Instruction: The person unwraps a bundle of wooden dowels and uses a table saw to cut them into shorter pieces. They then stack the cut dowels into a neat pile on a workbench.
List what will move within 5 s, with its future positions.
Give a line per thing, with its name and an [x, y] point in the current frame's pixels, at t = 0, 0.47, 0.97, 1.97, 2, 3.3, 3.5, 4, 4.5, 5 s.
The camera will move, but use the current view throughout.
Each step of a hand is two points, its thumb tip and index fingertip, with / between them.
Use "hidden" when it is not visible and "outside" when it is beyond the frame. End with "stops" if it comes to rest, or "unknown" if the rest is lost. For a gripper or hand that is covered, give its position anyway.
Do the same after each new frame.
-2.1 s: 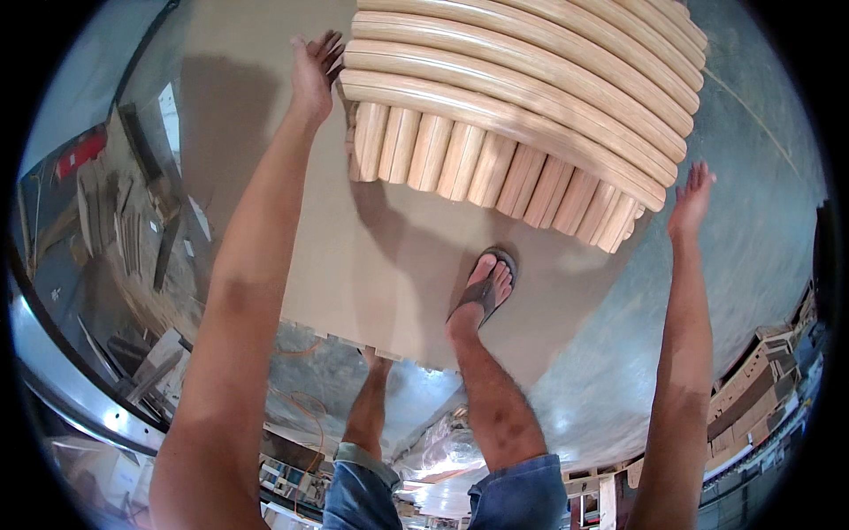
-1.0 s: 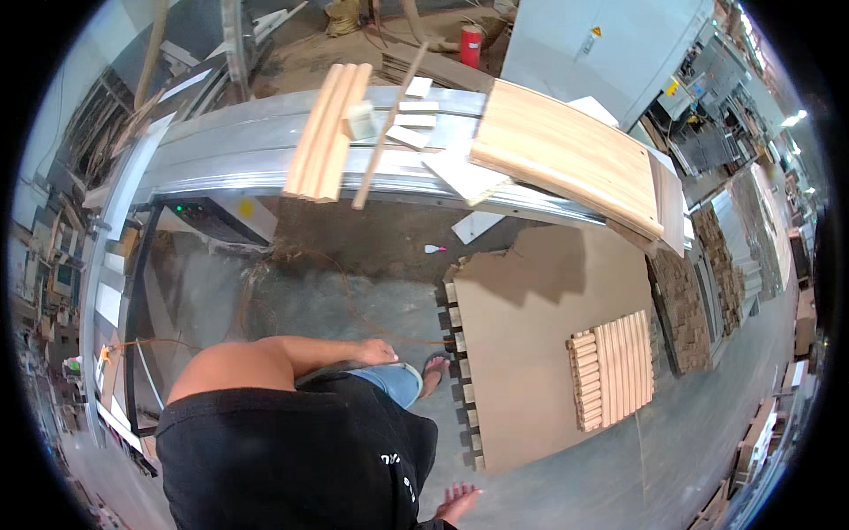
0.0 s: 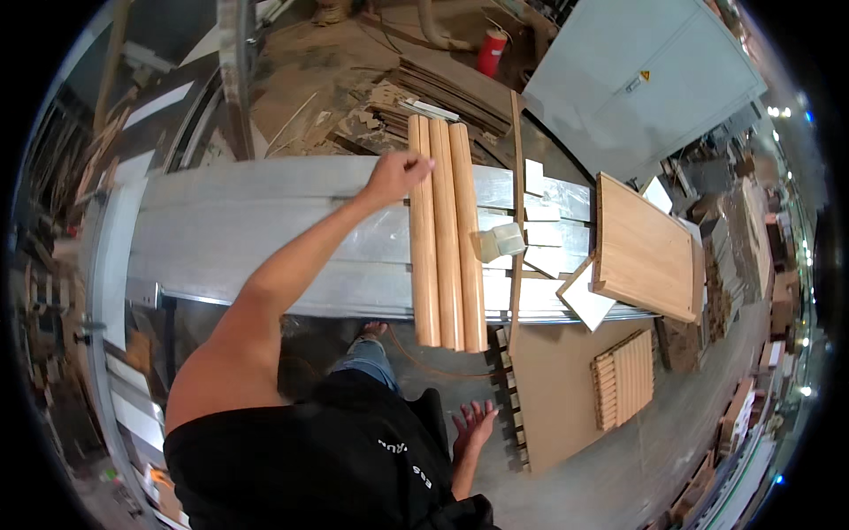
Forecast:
bundle of rounded wooden dowels: [446, 233] [443, 227] [441, 226] [423, 263] [424, 266] [625, 438] [639, 427] [607, 392] [599, 387] [599, 386]
left hand: [431, 162]/[420, 175] [458, 119]/[457, 121] [453, 120]/[456, 124] [409, 141]/[420, 148] [405, 142]/[416, 148] [656, 366]/[649, 365] [666, 360]/[658, 359] [624, 345]/[618, 345] [611, 345]/[605, 346] [613, 341]/[606, 340]
right hand: [497, 409]/[487, 401] [482, 360]/[484, 354] [485, 358]/[486, 350] [493, 399]/[491, 381] [492, 399]/[492, 382] [620, 516]/[615, 507] [634, 501]/[628, 494] [618, 446]/[613, 441] [612, 434]/[607, 427] [612, 432]/[608, 425]

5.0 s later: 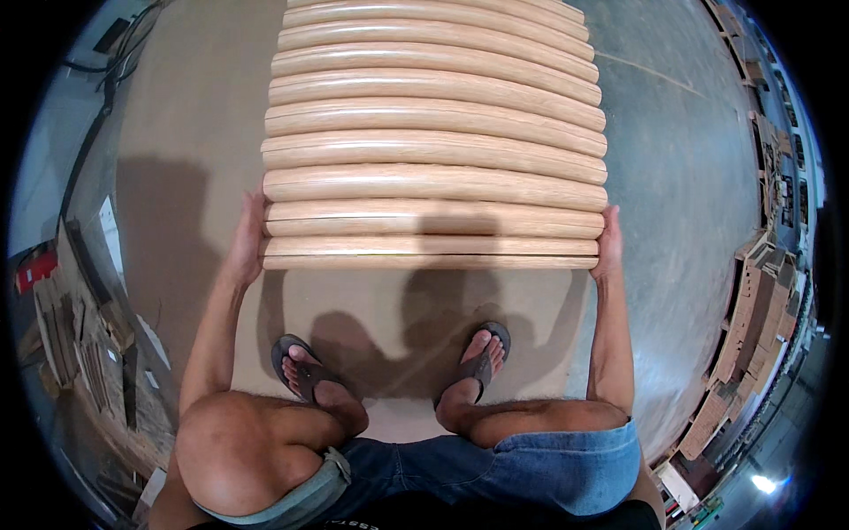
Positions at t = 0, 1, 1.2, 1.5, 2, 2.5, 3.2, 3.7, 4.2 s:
bundle of rounded wooden dowels: [435, 215] [438, 189] stops
half-round wooden strip: hidden [426, 261] [414, 334] [416, 328] [415, 295] [410, 268] [412, 289] [416, 271] [414, 256]
half-round wooden strip: hidden [428, 277] [413, 277] [413, 277] [413, 277] [413, 277] [413, 277] [413, 290] [409, 271]
left hand: [245, 190]/[275, 176] [216, 214]/[246, 195] [201, 271]/[241, 246] [223, 258]/[252, 240] [294, 292]/[280, 281] [290, 269]/[282, 263] [290, 286]/[284, 279] [290, 281]/[282, 267] [251, 206]/[237, 180]
right hand: [617, 207]/[590, 196] [649, 247]/[621, 229] [630, 283]/[596, 269] [595, 283]/[574, 288] [561, 289]/[565, 285] [558, 262]/[561, 263] [554, 290]/[560, 286] [557, 283]/[564, 268] [564, 322]/[565, 324]

